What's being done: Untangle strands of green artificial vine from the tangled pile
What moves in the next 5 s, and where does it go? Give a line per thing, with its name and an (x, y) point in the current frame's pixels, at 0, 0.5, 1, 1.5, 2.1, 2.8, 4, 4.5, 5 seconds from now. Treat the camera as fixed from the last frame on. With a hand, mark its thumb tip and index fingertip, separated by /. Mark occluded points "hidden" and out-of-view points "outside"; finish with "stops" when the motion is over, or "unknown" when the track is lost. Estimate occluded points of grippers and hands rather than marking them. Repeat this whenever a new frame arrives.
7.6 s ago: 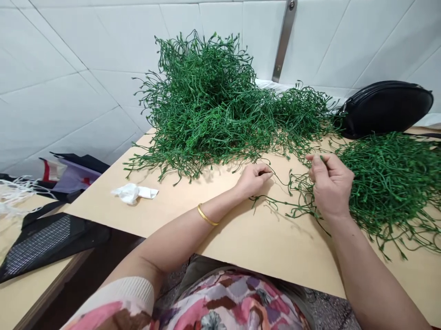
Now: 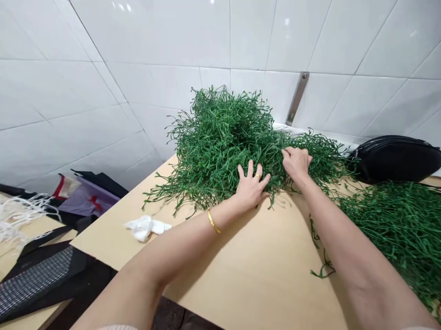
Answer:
left hand: (270, 192)/(270, 175) (273, 186)/(267, 169) (281, 155)/(281, 152) (279, 140)/(282, 143) (280, 206)/(286, 200) (293, 201)/(293, 197) (262, 127)/(261, 131) (257, 151)/(255, 154) (260, 179)/(267, 166)
right hand: (284, 149)/(283, 153) (301, 171)/(297, 175) (287, 187)/(285, 186) (287, 193)/(287, 188) (320, 180)/(315, 184) (315, 153)/(313, 150) (275, 168)/(277, 153) (293, 161)/(289, 158) (295, 170)/(293, 173)

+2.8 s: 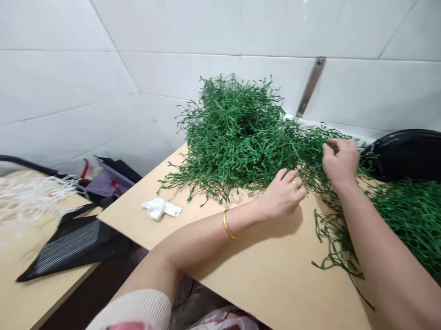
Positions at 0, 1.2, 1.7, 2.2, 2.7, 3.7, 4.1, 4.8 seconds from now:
small tangled clump of green vine: hidden hidden hidden hidden hidden (321, 162) (310, 177) (285, 198)
left hand: (296, 193)/(296, 189) (269, 118)/(268, 121) (263, 141)/(260, 144) (264, 170)/(273, 158) (256, 166)/(275, 155) (278, 162)/(282, 148) (274, 166)/(277, 165) (269, 161)/(278, 155)
right hand: (323, 146)/(321, 143) (280, 159)/(283, 144) (299, 153)/(295, 150) (300, 162)/(298, 165) (318, 193)/(321, 193) (365, 138)/(355, 151) (348, 152)/(343, 162) (292, 209)/(292, 217)

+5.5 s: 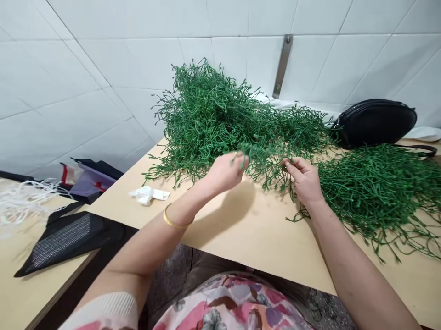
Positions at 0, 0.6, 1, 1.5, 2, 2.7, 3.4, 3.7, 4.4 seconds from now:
small tangled clump of green vine: (270, 169) (265, 199) (263, 202) (265, 192) (251, 194) (291, 191) (278, 182) (278, 167) (271, 167)
left hand: (245, 168)/(248, 168) (270, 183)/(267, 188) (258, 164)/(261, 167) (262, 161)/(262, 162) (241, 119)/(240, 123) (255, 159)/(254, 162) (264, 194)/(267, 194) (272, 174)/(267, 174) (268, 174)/(263, 175)
right hand: (286, 164)/(285, 164) (282, 180)/(271, 178) (287, 185)/(277, 187) (274, 165)/(272, 168) (273, 173)/(264, 175) (301, 147)/(297, 154) (295, 171)/(290, 172) (294, 175)/(289, 167) (275, 188)/(272, 186)

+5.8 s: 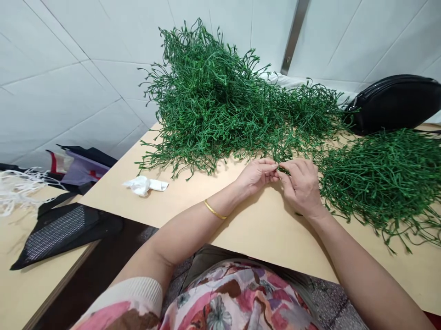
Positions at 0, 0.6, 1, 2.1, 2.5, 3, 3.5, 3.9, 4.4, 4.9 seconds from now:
small tangled clump of green vine: (281, 151) (282, 153) (279, 154) (283, 154) (284, 153) (283, 152) (288, 160) (285, 156) (278, 152) (269, 145)
short green vine sprig: (284, 173) (286, 181) (268, 190) (268, 186) (264, 187) (257, 191) hidden hidden hidden hidden
left hand: (279, 168)/(275, 165) (281, 171)/(280, 169) (269, 159)/(268, 159) (279, 169)/(274, 167) (279, 169)/(274, 168) (268, 159)/(267, 161) (284, 164)/(278, 166) (286, 168)/(280, 173) (267, 147)/(264, 153) (259, 141)/(256, 145)
right hand: (281, 173)/(278, 168) (287, 172)/(283, 173) (278, 187)/(271, 186) (276, 175)/(276, 177) (271, 178)/(276, 180) (265, 186)/(266, 191) (409, 139)/(414, 135) (288, 168)/(281, 160) (283, 171)/(278, 163) (281, 148)/(278, 148)

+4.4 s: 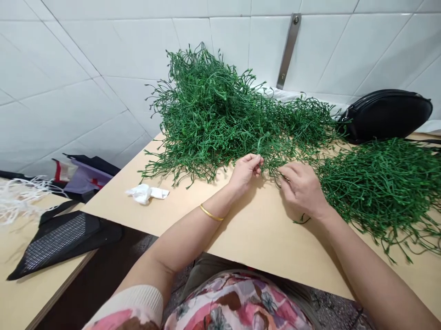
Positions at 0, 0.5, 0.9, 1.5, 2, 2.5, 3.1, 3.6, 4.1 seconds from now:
small tangled clump of green vine: (274, 160) (267, 154) (270, 164) (276, 164) (269, 168) (270, 168) (269, 167) (272, 170) (271, 171)
thin green vine sprig: hidden (285, 161) (294, 191) (308, 180) hidden hidden hidden hidden hidden
left hand: (264, 156)/(261, 162) (256, 151)/(253, 154) (262, 158)/(260, 162) (268, 163)/(264, 167) stops
right hand: (280, 179)/(275, 171) (278, 156)/(276, 156) (296, 182)/(283, 178) (300, 197)/(299, 187) (275, 181)/(272, 180) (270, 180)/(269, 182) (282, 180)/(272, 175) (280, 180)/(269, 172) (275, 179)/(270, 174)

